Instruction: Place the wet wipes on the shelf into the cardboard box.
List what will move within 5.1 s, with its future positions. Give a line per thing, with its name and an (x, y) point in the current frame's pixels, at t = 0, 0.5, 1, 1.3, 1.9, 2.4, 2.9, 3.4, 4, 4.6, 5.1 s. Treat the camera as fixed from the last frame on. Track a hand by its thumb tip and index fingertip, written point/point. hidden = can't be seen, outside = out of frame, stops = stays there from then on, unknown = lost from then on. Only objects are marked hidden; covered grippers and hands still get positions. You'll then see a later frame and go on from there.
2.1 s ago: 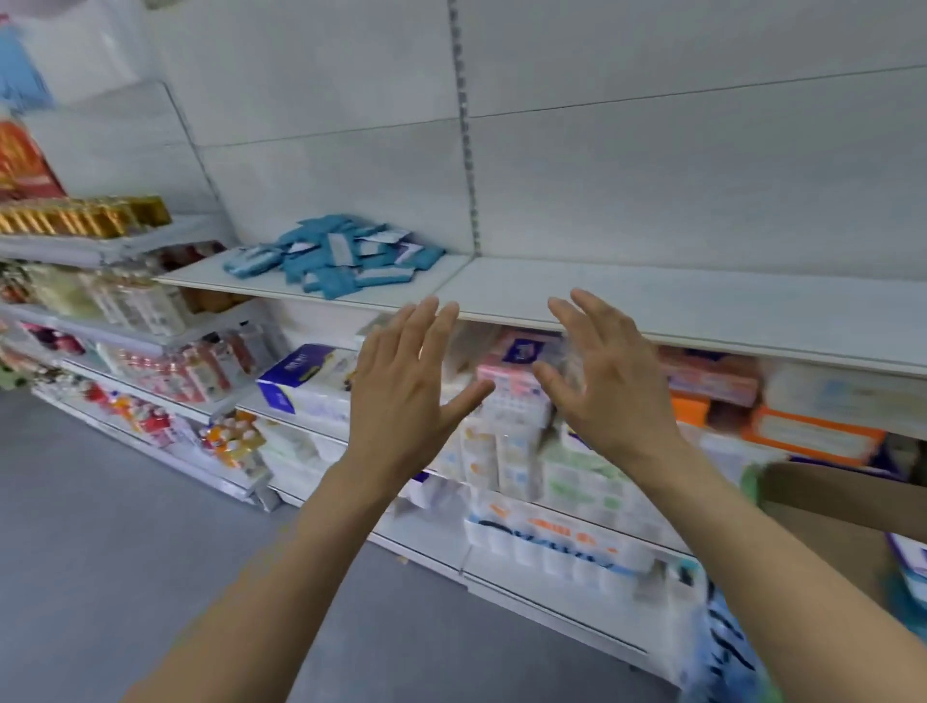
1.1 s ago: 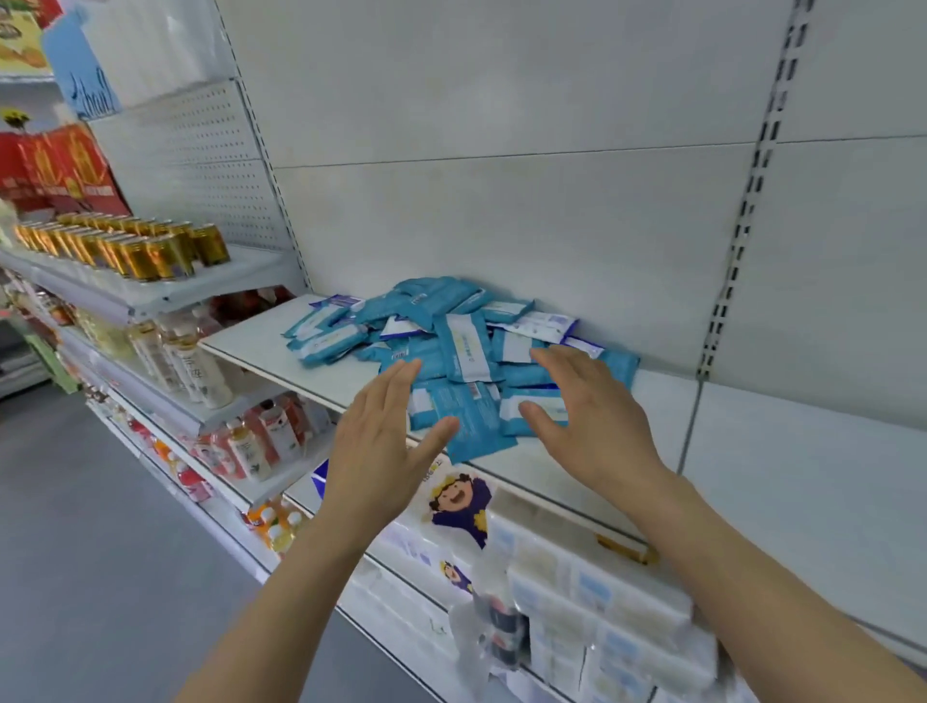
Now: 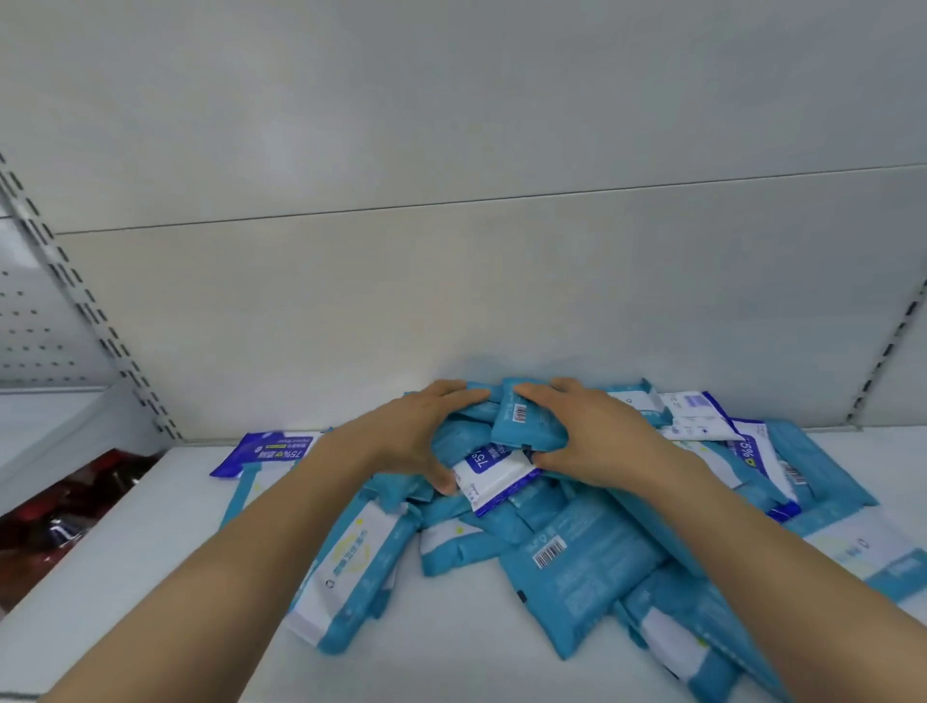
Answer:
teal wet wipe pack: (471, 406) (474, 404) (467, 390) (559, 419) outside hidden hidden outside outside outside outside
bunch of teal wet wipe packs: (526, 420) (529, 394) (539, 367) (728, 424) hidden hidden hidden hidden outside hidden hidden
left hand: (454, 481)/(486, 387) (456, 407)/(476, 378) (424, 377)/(430, 357) (508, 412)/(526, 385) outside unknown
right hand: (527, 450)/(515, 377) (539, 412)/(525, 362) (555, 390)/(553, 344) (699, 434)/(701, 394) unknown

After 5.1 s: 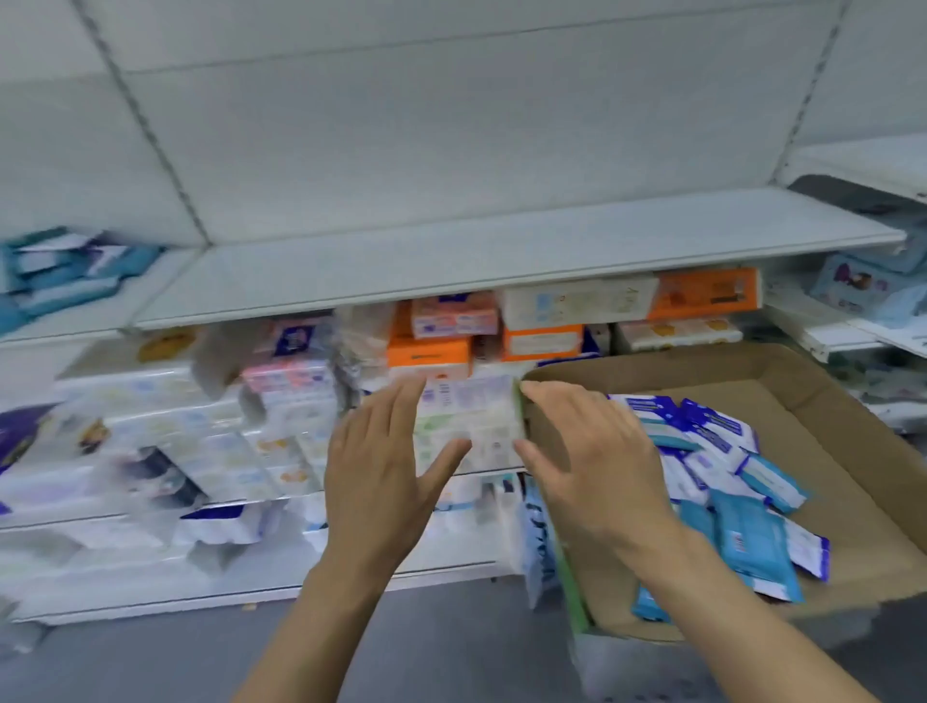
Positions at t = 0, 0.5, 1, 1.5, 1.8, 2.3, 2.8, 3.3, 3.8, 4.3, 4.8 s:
left hand: (462, 434)/(421, 376) outside outside outside outside outside outside outside outside outside outside
right hand: (520, 441)/(525, 391) (33, 392)/(70, 320) outside outside outside outside outside outside outside outside outside

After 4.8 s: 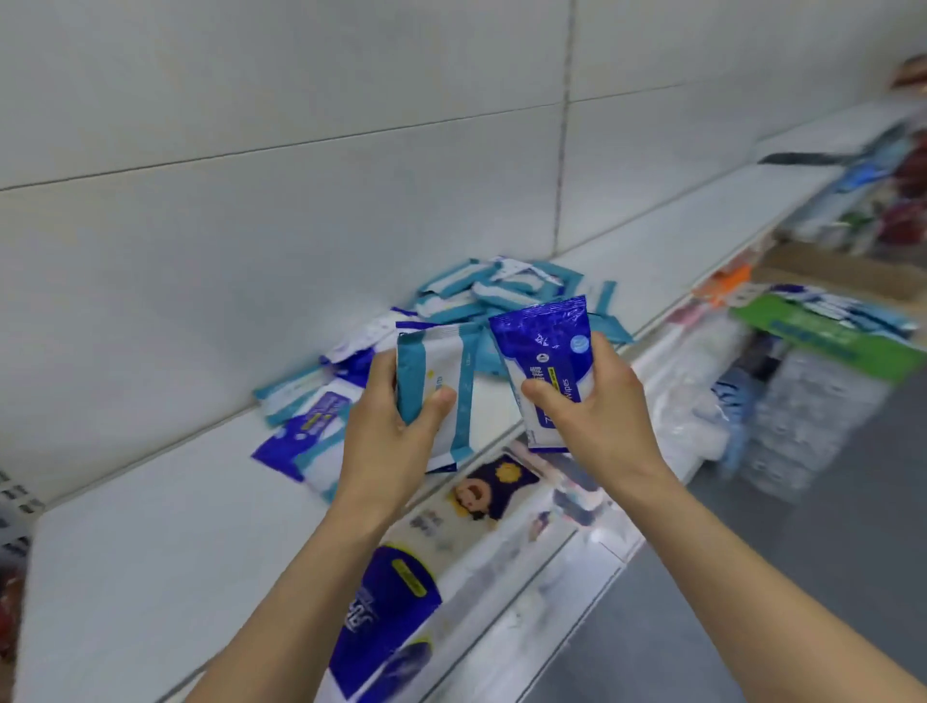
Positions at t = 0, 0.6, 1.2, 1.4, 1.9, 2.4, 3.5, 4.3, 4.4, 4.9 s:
bunch of teal-white and blue wipe packs: (436, 394) outside outside outside outside outside (785, 295) (834, 271) stops
bunch of blue-white and teal wipe packs: (547, 370) outside outside outside outside outside (805, 284) outside outside outside
left hand: (448, 384)/(430, 362) outside outside outside outside outside (797, 299)/(768, 297) outside outside outside
right hand: (524, 377)/(553, 351) outside outside outside outside outside (823, 285)/(802, 282) outside outside outside

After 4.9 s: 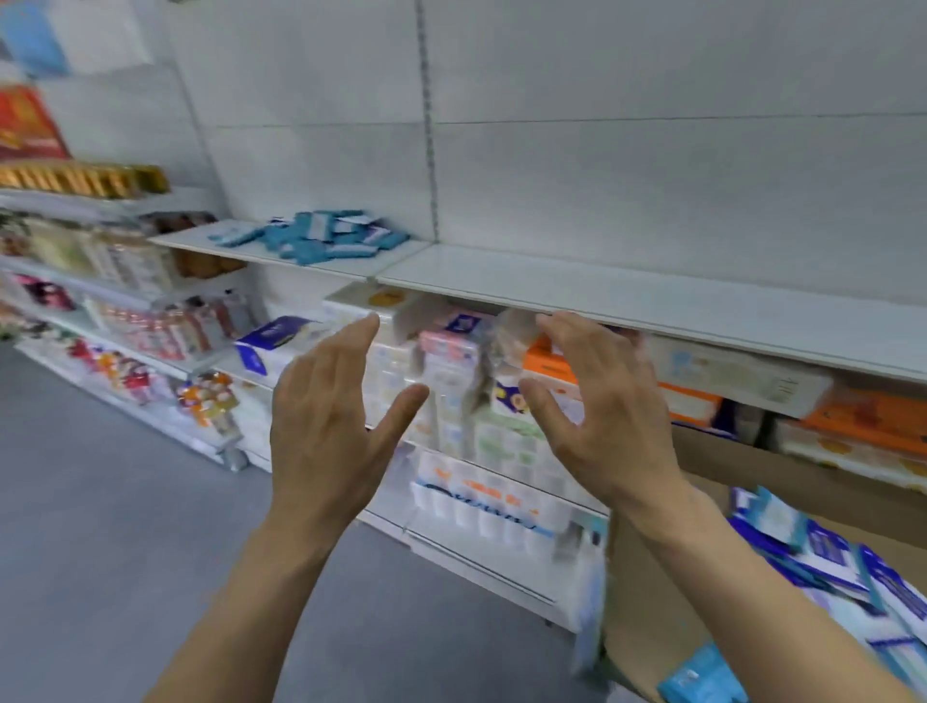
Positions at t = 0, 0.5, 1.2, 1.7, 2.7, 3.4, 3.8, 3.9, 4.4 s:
bunch of teal-white and blue wipe packs: hidden (238, 231) (238, 231) (238, 231) (234, 217) (244, 227) (239, 224) (234, 219) (215, 195)
bunch of teal and blue-white wipe packs: hidden hidden hidden (266, 223) (255, 208) (278, 210) (280, 208) (276, 204) (229, 183)
left hand: (400, 379)/(356, 319) (118, 318)/(99, 281) (194, 207)/(182, 186) (234, 218)/(227, 205) (231, 220)/(238, 214) (238, 228)/(255, 220) (236, 225)/(244, 221) (233, 221)/(238, 216) (216, 198)/(217, 192)
right hand: (512, 370)/(526, 317) (199, 302)/(214, 269) (248, 214)/(264, 199) (268, 232)/(282, 206) (253, 212)/(261, 198) (275, 217)/(284, 211) (284, 211)/(289, 202) (281, 205)/(286, 198) (229, 194)/(238, 186)

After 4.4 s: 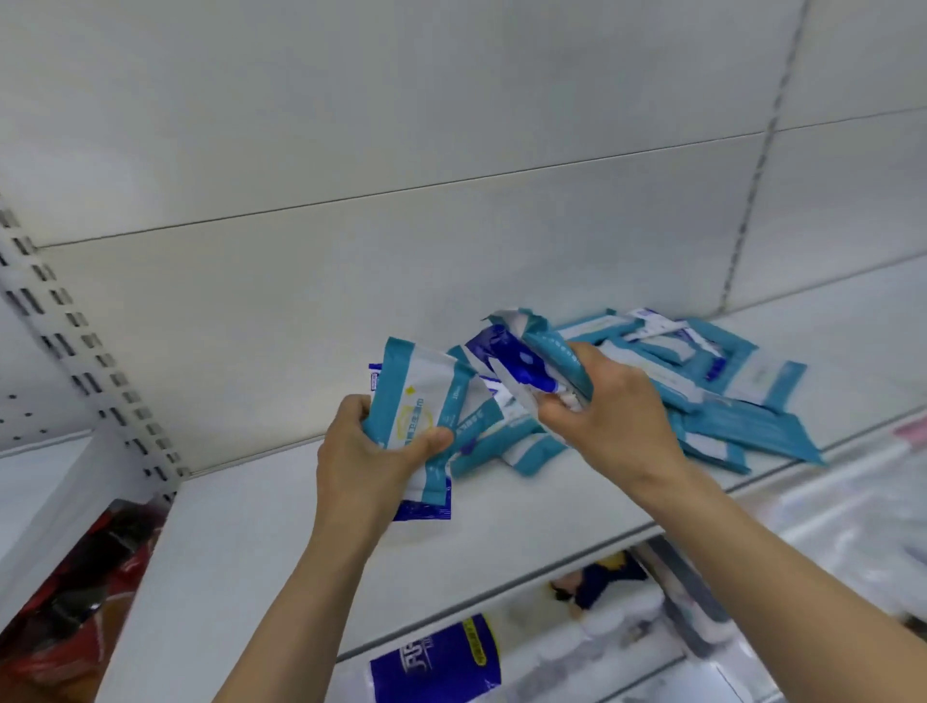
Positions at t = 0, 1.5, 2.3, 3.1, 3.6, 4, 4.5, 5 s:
bunch of teal-white and blue wipe packs: (417, 423) outside outside outside outside outside outside hidden
bunch of teal and blue-white wipe packs: (530, 362) outside outside outside outside outside hidden hidden
left hand: (460, 428)/(407, 411) outside outside outside outside outside outside outside
right hand: (548, 393)/(557, 359) outside outside outside outside outside outside outside

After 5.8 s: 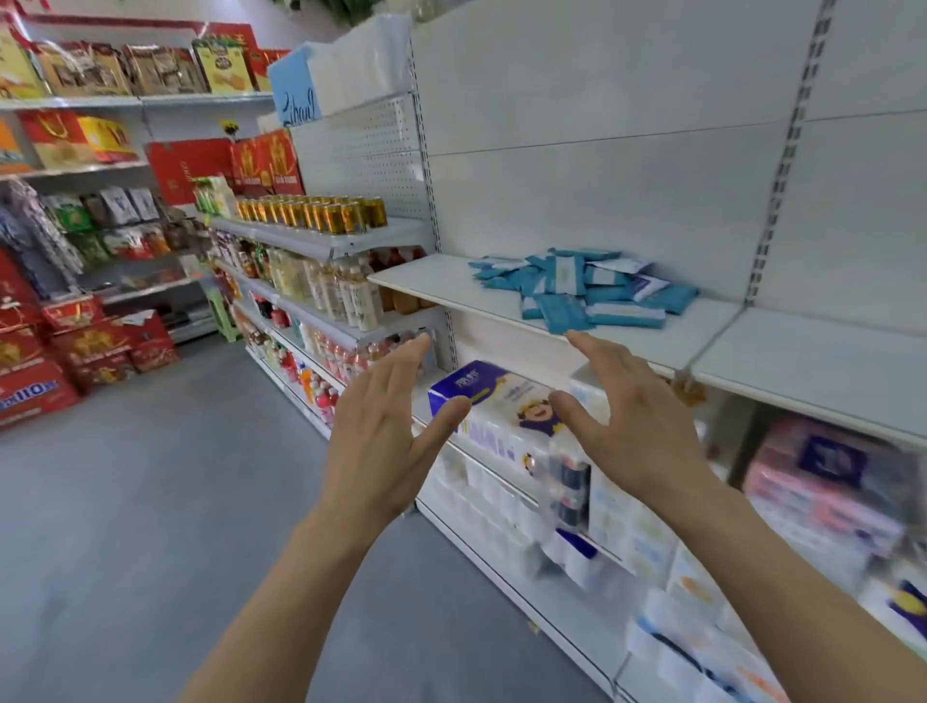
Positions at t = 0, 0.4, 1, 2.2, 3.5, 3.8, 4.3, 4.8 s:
teal and white wet wipe packs: (495, 264) (495, 264) (495, 264) (495, 271) (492, 240) (499, 250) (533, 404) outside
bunch of teal and blue wipe packs: hidden (501, 267) (501, 267) (506, 242) (512, 243) (518, 258) (525, 449) outside
left hand: (464, 387)/(426, 323) (451, 298)/(434, 268) (466, 252)/(467, 237) (485, 265)/(494, 257) (483, 232)/(488, 226) (489, 244)/(498, 237) (517, 404)/(528, 383) outside
right hand: (550, 380)/(565, 321) (489, 292)/(499, 264) (483, 274)/(503, 242) (510, 242)/(513, 229) (497, 250)/(499, 254) (498, 264)/(505, 270) (486, 443)/(499, 459) outside

